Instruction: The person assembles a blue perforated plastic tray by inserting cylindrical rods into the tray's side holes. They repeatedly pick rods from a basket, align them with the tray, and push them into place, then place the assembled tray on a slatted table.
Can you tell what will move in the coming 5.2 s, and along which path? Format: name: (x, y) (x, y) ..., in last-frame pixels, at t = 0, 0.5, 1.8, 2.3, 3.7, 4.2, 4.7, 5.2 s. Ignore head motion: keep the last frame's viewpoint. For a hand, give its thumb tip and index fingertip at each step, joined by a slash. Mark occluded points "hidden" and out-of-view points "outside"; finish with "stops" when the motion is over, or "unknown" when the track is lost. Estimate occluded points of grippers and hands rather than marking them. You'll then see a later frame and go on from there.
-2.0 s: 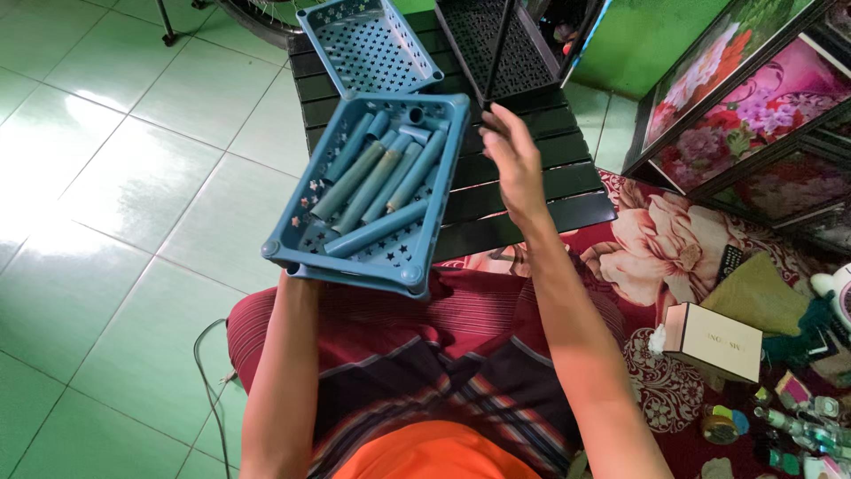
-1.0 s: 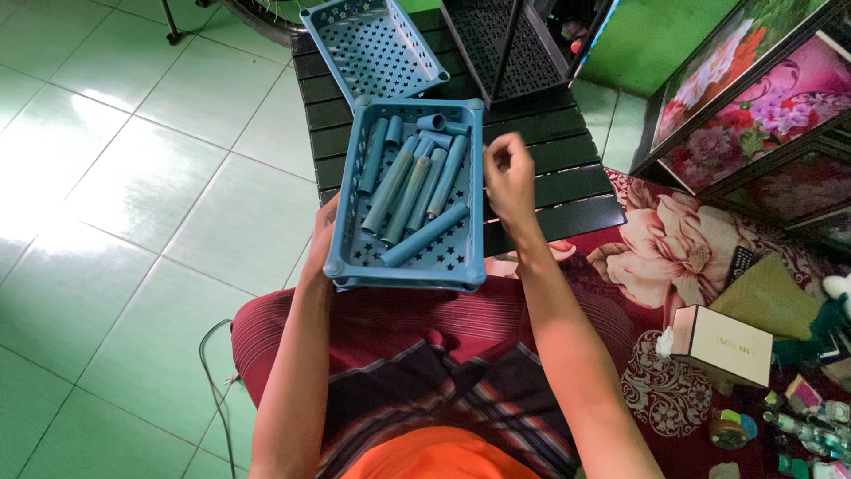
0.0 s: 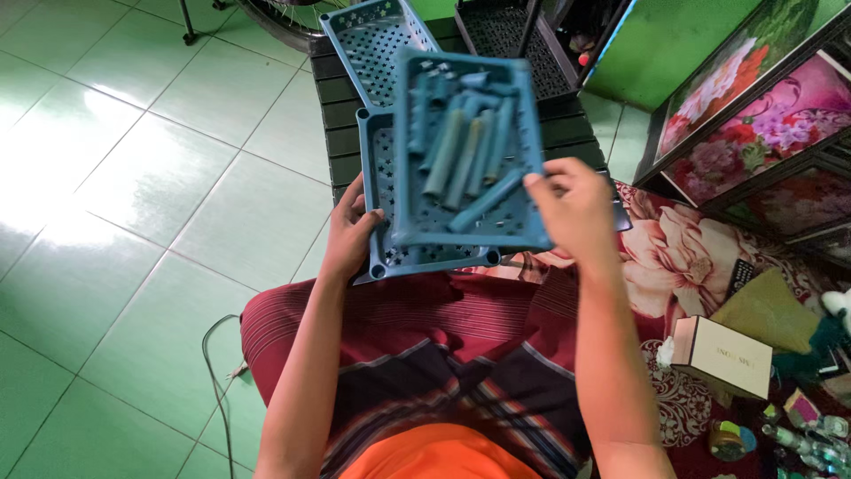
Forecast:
blue perforated basket of rods: (468, 149) (566, 164) (494, 183) (494, 182) (454, 168) (475, 183) (421, 189) (405, 176)
blue perforated plastic tray: (412, 197) (401, 180) (354, 168) (356, 158) (550, 196) (642, 182) (608, 191) (568, 204)
left hand: (378, 215)/(368, 170) (361, 206)/(344, 168) (315, 202)/(287, 186) (327, 201)/(295, 183) (431, 185)/(420, 169) (398, 181)/(384, 182) (341, 184)/(330, 194) (307, 177)/(303, 188)
right hand: (531, 180)/(535, 175) (625, 198)/(632, 194) (537, 173)/(541, 157) (540, 170)/(547, 154) (635, 224)/(620, 207) (707, 239)/(691, 223) (673, 231)/(666, 221) (642, 222)/(628, 217)

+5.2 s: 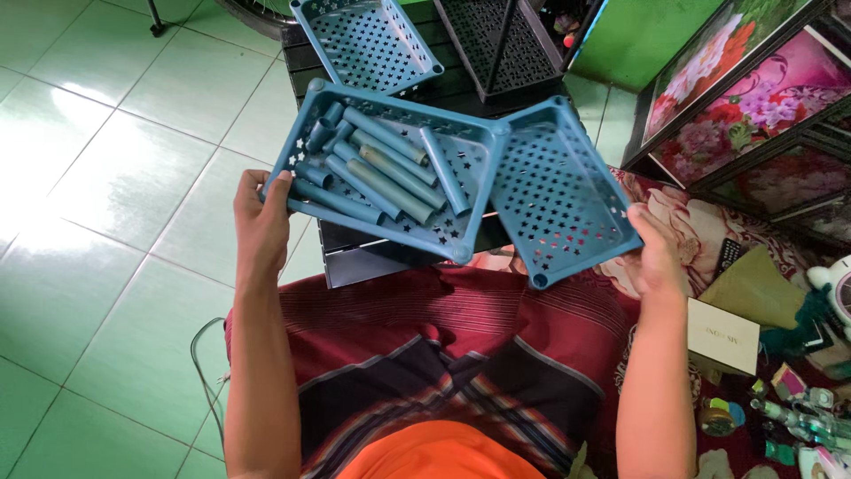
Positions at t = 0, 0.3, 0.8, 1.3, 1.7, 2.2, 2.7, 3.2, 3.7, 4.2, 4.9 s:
blue perforated basket of rods: (388, 169) (418, 177) (447, 174) (470, 140) (476, 148) (481, 155) (488, 155) (488, 157) (486, 160) (478, 163) (396, 71)
blue perforated plastic tray: (558, 193) (535, 199) (467, 174) (474, 164) (474, 164) (476, 168) (484, 168) (484, 170) (483, 173) (474, 175) (398, 83)
blue perforated plastic tray: (366, 40) (366, 40) (366, 40) (366, 40) (366, 40) (366, 40) (366, 40) (366, 40) (367, 44) (285, 22) (305, 103)
left hand: (283, 173)/(281, 185) (318, 167)/(312, 176) (350, 164)/(344, 176) (379, 137)/(370, 150) (384, 132)/(369, 140) (384, 129)/(378, 143) (394, 133)/(383, 148) (402, 134)/(384, 150) (354, 90)/(336, 105) (293, 90)/(291, 109) (302, 198)/(299, 217)
right hand: (633, 208)/(620, 203) (594, 188)/(577, 192) (560, 159)/(554, 158) (580, 175)/(567, 170) (542, 206)/(555, 192) (550, 207)/(557, 195) (554, 204)/(565, 192) (559, 203)/(568, 193) (555, 201)/(555, 207) (538, 210)/(543, 213) (440, 109)/(434, 116)

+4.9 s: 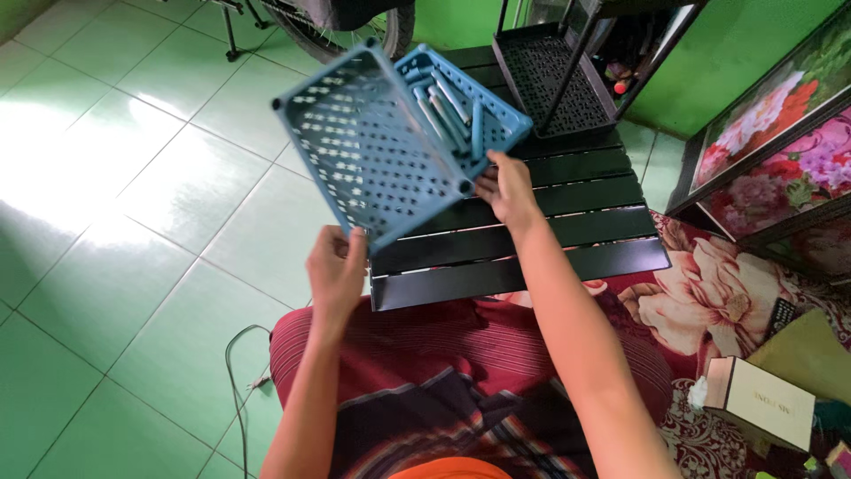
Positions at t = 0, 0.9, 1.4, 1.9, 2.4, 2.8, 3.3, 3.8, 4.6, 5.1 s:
blue perforated basket of rods: (455, 113) (430, 93) stops
blue perforated plastic tray: (455, 124) (427, 106) stops
blue perforated plastic tray: (375, 144) (521, 240) (507, 231) (511, 224) (508, 173) (484, 208) (509, 225) (502, 227) (494, 223) (491, 220)
left hand: (358, 228)/(352, 245) (544, 331)/(536, 331) (427, 240)/(414, 225) (427, 231)/(417, 212) (471, 244)/(472, 234) (434, 234)/(447, 216) (421, 239)/(413, 223) (403, 253)/(394, 247) (417, 251)/(407, 242) (413, 245)/(404, 236)
right hand: (491, 149)/(484, 155) (613, 226)/(617, 207) (586, 204)/(586, 193) (605, 189)/(599, 186) (624, 167)/(623, 129) (571, 197)/(568, 221) (567, 182)/(567, 200) (584, 176)/(573, 175) stops

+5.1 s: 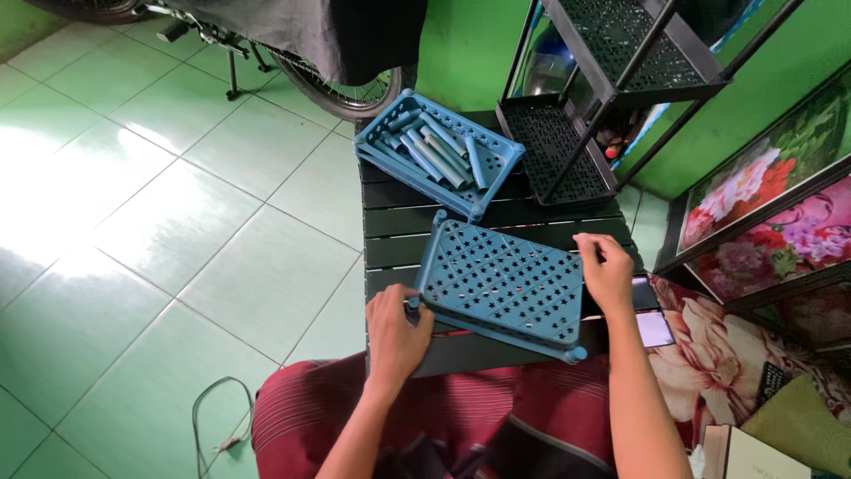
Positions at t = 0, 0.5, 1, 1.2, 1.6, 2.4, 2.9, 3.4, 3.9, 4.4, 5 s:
blue perforated basket of rods: (439, 152) (439, 152) (439, 152) (431, 144) (426, 136) stops
blue perforated plastic tray: (503, 285) (493, 280) (491, 280) (485, 276) (479, 274) (454, 249) (459, 247) (459, 249) (451, 247) (418, 225) (531, 216)
short blue plastic rod: hidden hidden hidden hidden hidden hidden (392, 146) (517, 248) (507, 269) (485, 262) (560, 288)
left hand: (423, 307)/(414, 298) (418, 306)/(407, 287) (420, 311)/(408, 288) (418, 310)/(406, 288) (412, 307)/(398, 291) (401, 298)/(386, 283) (400, 296)/(385, 282) (403, 290)/(389, 278) (370, 265)/(364, 246) (358, 216)/(376, 175) (518, 249)/(543, 226)
right hand: (582, 238)/(579, 240) (577, 220)/(574, 219) (434, 201)/(444, 183) (437, 199)/(437, 183) (464, 179)/(458, 168) (389, 154)/(393, 151) (391, 156)/(399, 147) (532, 248)/(525, 233) (528, 263)/(518, 266) (508, 262)/(490, 257) (547, 300)/(547, 270)

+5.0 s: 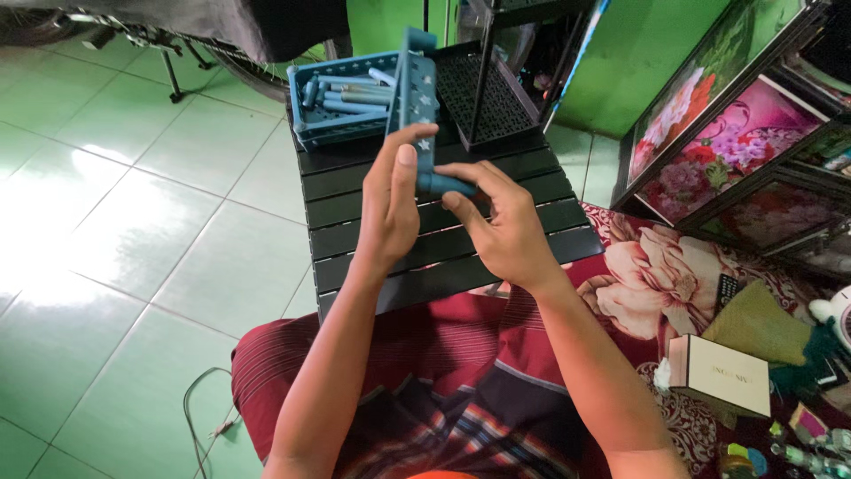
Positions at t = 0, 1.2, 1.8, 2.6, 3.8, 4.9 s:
blue perforated plastic tray: (412, 120) (470, 139) (490, 163) (480, 137) (420, 152) (428, 198)
short blue plastic rod: (452, 185) (495, 204) (485, 212) (474, 221) (339, 179) (338, 217)
left hand: (401, 149)/(431, 132) (482, 183)/(498, 176) (524, 186)/(534, 183) (490, 188)/(501, 187) (303, 162)/(331, 162) (356, 225)/(348, 200)
right hand: (442, 198)/(439, 171) (496, 212)/(507, 213) (537, 189)/(520, 223) (503, 193)/(495, 231) (513, 195)/(500, 200) (508, 216)/(499, 217)

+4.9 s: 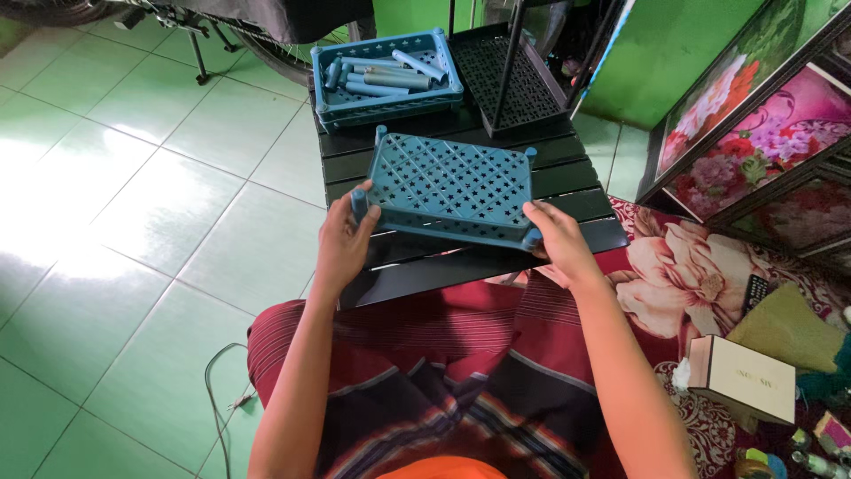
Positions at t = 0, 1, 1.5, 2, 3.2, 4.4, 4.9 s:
blue perforated plastic tray: (449, 186) (446, 195) (446, 195) (446, 195) (446, 195) (397, 177) (402, 178)
short blue plastic rod: (359, 202) (358, 223) (358, 223) (358, 223) (358, 223) (307, 188) (311, 189)
short blue plastic rod: hidden hidden hidden hidden hidden (478, 207) (455, 223)
left hand: (377, 210)/(370, 185) (523, 375)/(502, 366) (531, 293)/(542, 259) (505, 216)/(491, 207) (426, 194)/(402, 163) (440, 201)/(442, 177) (440, 197)/(442, 176)
right hand: (531, 207)/(521, 208) (535, 197)/(530, 190) (528, 197)/(524, 191) (515, 199)/(515, 192) (342, 90)/(326, 85) (482, 215)/(477, 195) (461, 230)/(452, 214)

